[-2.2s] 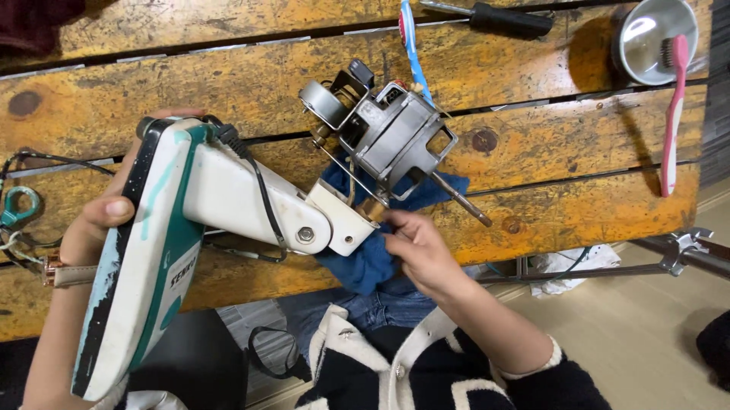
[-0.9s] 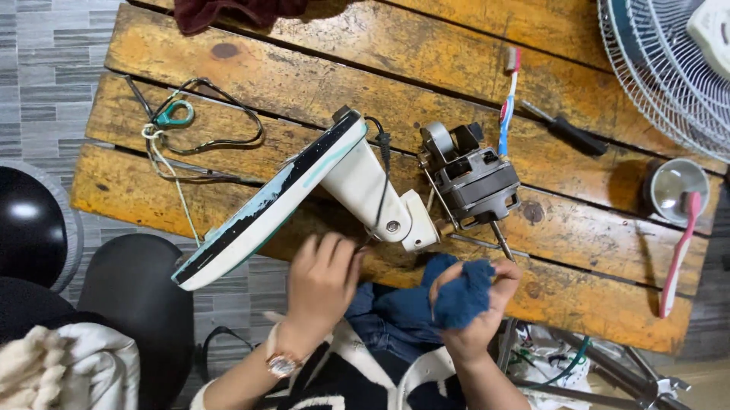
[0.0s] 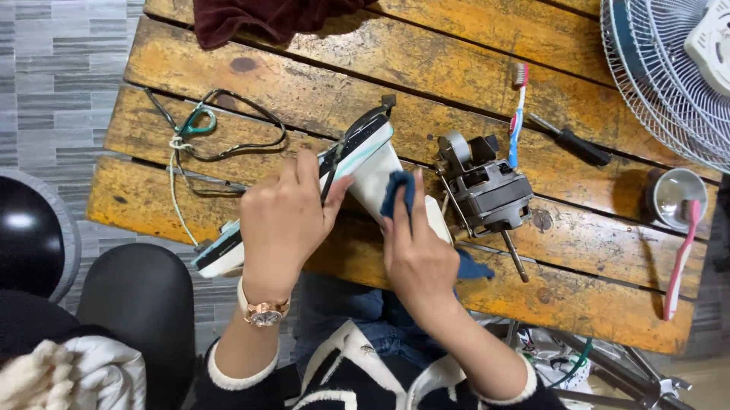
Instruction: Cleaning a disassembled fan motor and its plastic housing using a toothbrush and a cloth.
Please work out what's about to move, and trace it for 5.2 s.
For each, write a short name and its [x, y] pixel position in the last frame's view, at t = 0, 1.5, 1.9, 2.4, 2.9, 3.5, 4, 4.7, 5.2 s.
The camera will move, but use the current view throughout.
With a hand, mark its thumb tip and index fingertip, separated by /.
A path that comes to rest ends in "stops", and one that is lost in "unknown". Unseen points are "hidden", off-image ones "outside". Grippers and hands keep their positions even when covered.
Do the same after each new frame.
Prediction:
blue cloth: [416, 222] [436, 240] [430, 224] [425, 210] [424, 213] [424, 213] [424, 222] [435, 234] [424, 242]
left hand: [354, 181]/[307, 173] [348, 176]/[301, 187] stops
right hand: [390, 218]/[401, 188] [423, 250]/[430, 238] [376, 250]/[400, 211] [363, 216]/[395, 181] [357, 210]/[378, 185] [361, 206]/[372, 183] [356, 201]/[353, 187] [358, 207]/[391, 141] [375, 254]/[378, 233]

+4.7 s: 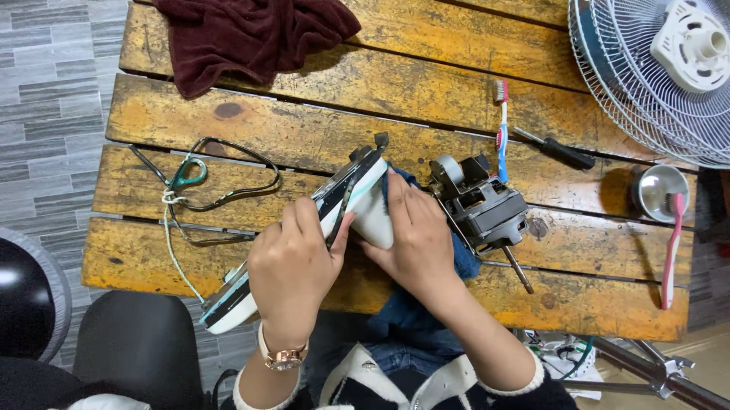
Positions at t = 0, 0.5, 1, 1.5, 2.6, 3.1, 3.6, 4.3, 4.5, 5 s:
white and teal fan body with motor: [367, 211] [370, 210] [363, 207] [371, 213] [378, 220] [373, 228] [373, 227] [428, 212] [425, 140] [406, 94]
blue cloth: [439, 256] [430, 266] [430, 247] [445, 261] [434, 321] [436, 330] [436, 330] [436, 330] [436, 330] [432, 309]
left hand: [353, 213]/[310, 227] [353, 211]/[307, 229] [351, 211]/[307, 228] [352, 213]/[308, 229] [342, 242]/[322, 231] [342, 298]/[334, 283] [259, 326]/[197, 318] [301, 314]/[211, 301] [289, 203]/[202, 166] unknown
right hand: [361, 237]/[388, 173] [383, 284]/[385, 264] [356, 252]/[367, 211] [368, 244]/[389, 176] [366, 394]/[396, 388] [378, 344]/[379, 330] [381, 322]/[383, 299] [411, 289]/[416, 250] [439, 248]/[442, 231] [439, 247]/[457, 206]

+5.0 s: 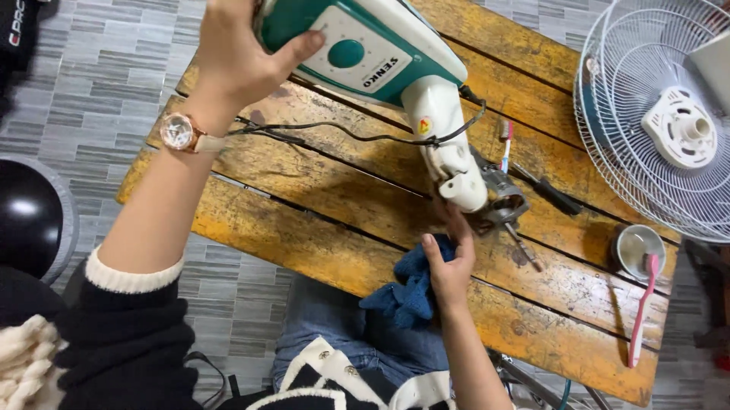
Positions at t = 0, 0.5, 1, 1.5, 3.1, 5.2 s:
white and teal fan body with motor: [428, 105] [397, 110] [391, 124] [396, 124] [385, 193] hidden
blue cloth: [411, 285] [418, 242] [409, 234] [404, 236] [397, 254] [429, 232]
black power cord bundled with teal-ringed pull string: [262, 129] [262, 129] [262, 129] [217, 134] hidden [318, 206]
right hand: [428, 235]/[451, 206] [489, 151]/[460, 125] [471, 119]/[461, 103] [469, 127]/[463, 103] [456, 185]/[441, 156] [397, 281]/[376, 234]

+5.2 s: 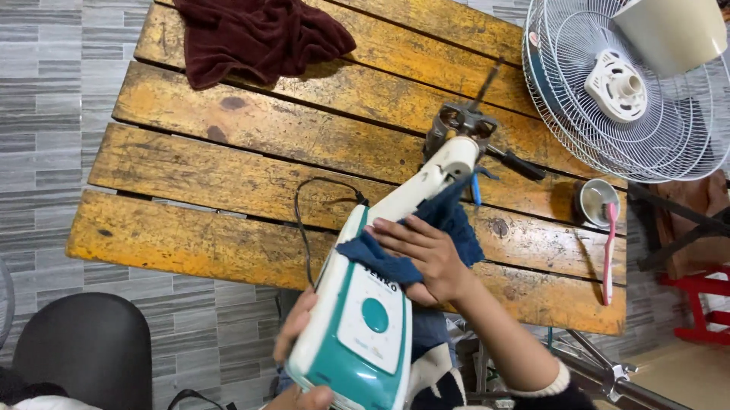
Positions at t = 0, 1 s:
right hand: [407, 288]/[374, 245] [399, 283]/[395, 241]

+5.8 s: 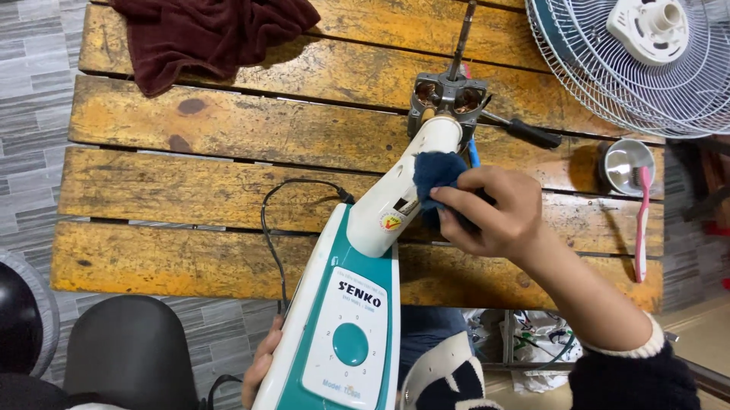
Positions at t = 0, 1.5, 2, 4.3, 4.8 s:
white and teal fan body with motor: [374, 233] [377, 232] [386, 251] hidden hidden
blue cloth: [439, 182] [427, 188] [531, 206] [426, 187] [425, 196]
left hand: [308, 379]/[269, 355] [322, 378]/[273, 361] outside unknown
right hand: [445, 207]/[437, 193] [429, 163]/[422, 150] [642, 229]/[662, 206] [434, 160]/[444, 152] [431, 170]/[430, 167]

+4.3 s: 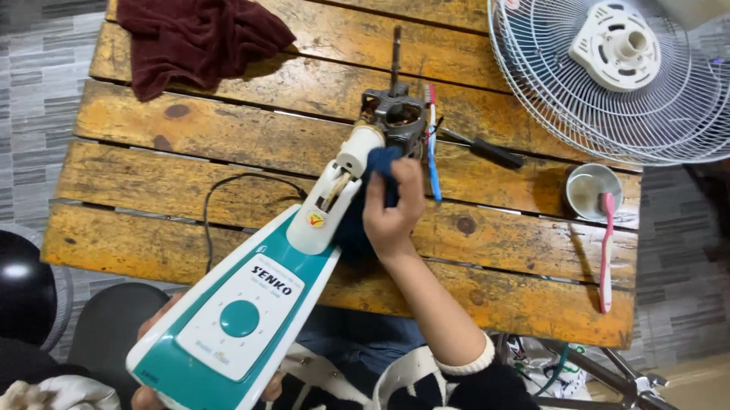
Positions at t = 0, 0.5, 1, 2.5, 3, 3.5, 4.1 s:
white and teal fan body with motor: hidden hidden [290, 239] [317, 235] stops
blue cloth: [367, 199] [367, 208] [387, 224] [385, 208] [379, 201] [373, 200] [371, 207]
right hand: [376, 175]/[384, 168] [374, 184]/[373, 181] [406, 216]/[408, 216] [377, 204]/[386, 202] [377, 193]/[382, 193] [378, 200]/[379, 203] [374, 200]/[374, 201]

